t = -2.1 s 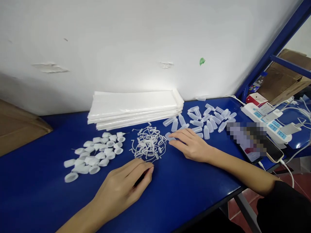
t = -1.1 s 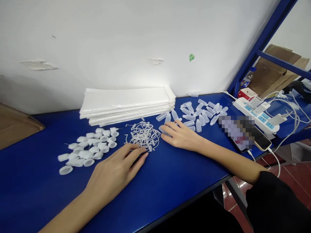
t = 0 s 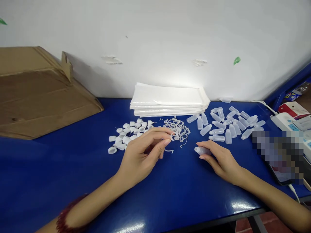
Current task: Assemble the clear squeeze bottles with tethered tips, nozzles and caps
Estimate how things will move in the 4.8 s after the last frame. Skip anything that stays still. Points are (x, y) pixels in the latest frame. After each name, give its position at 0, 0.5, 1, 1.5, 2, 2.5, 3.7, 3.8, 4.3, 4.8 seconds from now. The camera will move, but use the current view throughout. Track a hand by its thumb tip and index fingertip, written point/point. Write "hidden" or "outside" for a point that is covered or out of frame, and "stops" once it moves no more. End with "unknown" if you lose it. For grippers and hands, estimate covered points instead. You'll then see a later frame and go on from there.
clear squeeze bottle: (202, 151) (198, 156) (197, 159) (199, 158) (201, 158) (206, 152) (198, 184) (199, 191) (194, 185) (186, 192)
white tethered tip with ring: (170, 140) (181, 145) (186, 156) (187, 156) (190, 151) (191, 148) (196, 150) (198, 153) (193, 159) (185, 160)
left hand: (167, 140)/(172, 143) (182, 144)/(182, 150) (186, 155)/(190, 162) (179, 150)/(186, 152) (185, 154)/(184, 148) (169, 134)/(166, 142) (192, 184)/(201, 171) (191, 189)/(202, 175) (190, 190)/(193, 174) (188, 192)/(190, 181)
right hand: (202, 156)/(195, 146) (199, 160)/(194, 144) (198, 165)/(189, 152) (198, 164)/(189, 155) (201, 164)/(194, 155) (205, 155)/(200, 148) (201, 178)/(190, 165) (201, 184)/(186, 171) (193, 183)/(185, 174) (183, 204)/(179, 179)

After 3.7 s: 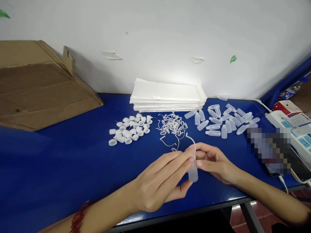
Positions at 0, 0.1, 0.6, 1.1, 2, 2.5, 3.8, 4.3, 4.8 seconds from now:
clear squeeze bottle: (193, 170) (194, 177) (190, 173) (182, 180) (118, 164) (114, 166) hidden hidden hidden
white tethered tip with ring: (192, 141) (194, 144) (190, 150) (182, 152) (131, 144) (129, 144) hidden hidden hidden
left hand: (188, 173)/(196, 160) (187, 177)/(197, 163) (186, 178)/(189, 163) (184, 181)/(186, 169) (126, 174)/(129, 149) (124, 177)/(127, 150) (160, 141)/(168, 139) (161, 137)/(164, 136) (163, 139)/(160, 138)
right hand: (196, 164)/(186, 155) (196, 169)/(182, 159) (189, 170)/(182, 163) (179, 189)/(176, 168) (193, 159)/(188, 155) (211, 135)/(207, 134) (212, 131)/(203, 125) (210, 135)/(197, 130) (204, 130)/(200, 131)

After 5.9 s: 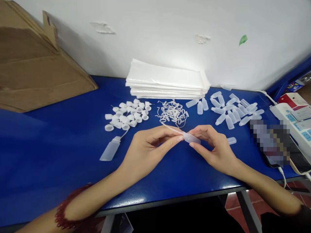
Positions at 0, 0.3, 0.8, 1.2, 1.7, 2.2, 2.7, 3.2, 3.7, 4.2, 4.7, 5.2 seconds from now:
clear squeeze bottle: (192, 138) (190, 140) (187, 141) (189, 144) (141, 146) (122, 151) (118, 151) (114, 151) stops
clear squeeze bottle: (231, 141) (231, 141) (231, 141) (231, 141) (231, 141) (231, 141) (231, 141) (232, 156) (188, 148) stops
white tethered tip with ring: (172, 129) (172, 129) (179, 127) (186, 122) (143, 122) (133, 127) (129, 129) (125, 132) stops
white tethered tip with ring: (178, 132) (178, 132) (178, 132) (178, 132) (178, 132) (178, 132) (178, 132) (178, 130) (176, 131) (176, 134) (181, 128) (185, 130)
left hand: (182, 138)/(183, 140) (182, 140)/(184, 140) (183, 142)/(186, 140) (189, 154)/(190, 136) (142, 154)/(154, 137) (120, 152)/(138, 142) (131, 157)/(147, 144) (176, 143)/(182, 143) (178, 142)/(180, 143) (179, 146)/(186, 147) (185, 153)/(188, 141) (187, 155)/(190, 145)
right hand: (192, 144)/(190, 134) (189, 146)/(187, 134) (188, 146)/(180, 132) (192, 144)/(180, 135) (189, 151)/(179, 135) (192, 146)/(184, 135) (229, 163)/(220, 143) (231, 156)/(225, 154) (185, 155)/(178, 148) (187, 152)/(179, 138) (189, 150)/(184, 141) (179, 162)/(192, 145)

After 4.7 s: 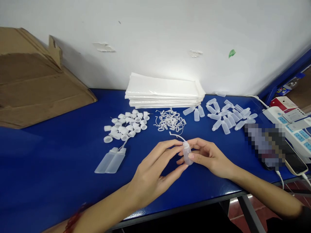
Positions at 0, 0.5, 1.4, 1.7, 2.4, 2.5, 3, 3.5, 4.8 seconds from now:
clear squeeze bottle: (188, 154) (187, 155) (138, 163) (124, 162) stops
clear squeeze bottle: (196, 115) (196, 115) (196, 115) (196, 115) (196, 115) (196, 115) (197, 116) (196, 113) (189, 152)
white tethered tip with ring: (178, 137) (183, 138) (144, 142) (136, 142) stops
white tethered tip with ring: hidden hidden hidden hidden hidden hidden hidden (163, 128) (186, 134)
left hand: (183, 160)/(186, 149) (186, 162)/(188, 152) (137, 172)/(143, 153) (124, 170)/(133, 150) (125, 168)/(135, 149) (131, 162)/(141, 144) (162, 130)/(159, 134) (163, 128)/(163, 129) (174, 137)/(178, 139)
right hand: (187, 157)/(182, 148) (178, 170)/(190, 152) (191, 152)/(190, 148) (195, 147)/(193, 148) (197, 144)/(196, 148) (198, 142)/(197, 145) (201, 116)/(197, 114) (195, 116)/(196, 113) (192, 158)/(184, 152)

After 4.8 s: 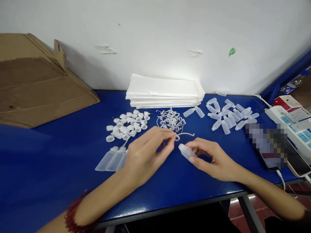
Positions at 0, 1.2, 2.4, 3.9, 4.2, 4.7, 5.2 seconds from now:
clear squeeze bottle: (187, 152) (187, 150) (144, 160) (133, 167) stops
clear squeeze bottle: (200, 112) (200, 112) (200, 112) (200, 113) (199, 110) (200, 114) (200, 119)
white tethered tip with ring: (184, 134) (179, 133) (152, 141) hidden hidden hidden (144, 142)
white tethered tip with ring: hidden hidden hidden hidden hidden (181, 120) (152, 95)
left hand: (173, 137)/(176, 139) (176, 149)/(182, 148) (141, 169)/(149, 151) (179, 129)/(186, 126) (181, 123)/(184, 128) (182, 116)/(181, 118) (154, 98)/(155, 99)
right hand: (190, 158)/(182, 152) (189, 157)/(182, 141) (188, 164)/(184, 147) (201, 121)/(196, 115) (202, 115)/(197, 111) (204, 117)/(200, 116) (202, 123)/(199, 119)

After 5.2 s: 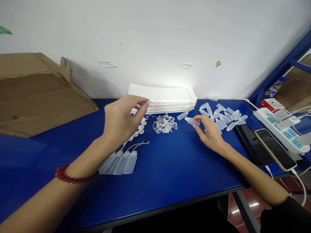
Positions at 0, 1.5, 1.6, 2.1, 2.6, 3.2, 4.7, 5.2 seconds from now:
clear squeeze bottle: (192, 122) (171, 145) (172, 145) (174, 143) (159, 156) (138, 163) hidden (134, 166)
clear squeeze bottle: (183, 116) (183, 116) (183, 116) (183, 116) (183, 116) (183, 116) (180, 117) (189, 121)
white tethered tip with ring: (148, 102) (159, 146) (160, 145) (175, 134) (164, 143) (148, 143) hidden hidden
white tethered tip with ring: hidden hidden hidden hidden hidden (157, 135) hidden (151, 140)
left hand: (150, 104)/(151, 105) (176, 143)/(170, 149) (176, 142)/(171, 147) (175, 148)/(177, 139) (160, 161)/(167, 149) (138, 169)/(149, 155) (163, 146)/(170, 140) (156, 138)/(161, 139)
right hand: (194, 125)/(192, 121) (180, 153)/(168, 149) (180, 153)/(169, 147) (180, 148)/(176, 135) (177, 146)/(174, 142) (186, 133)/(186, 135) (188, 120)/(175, 116) (187, 128)/(185, 130)

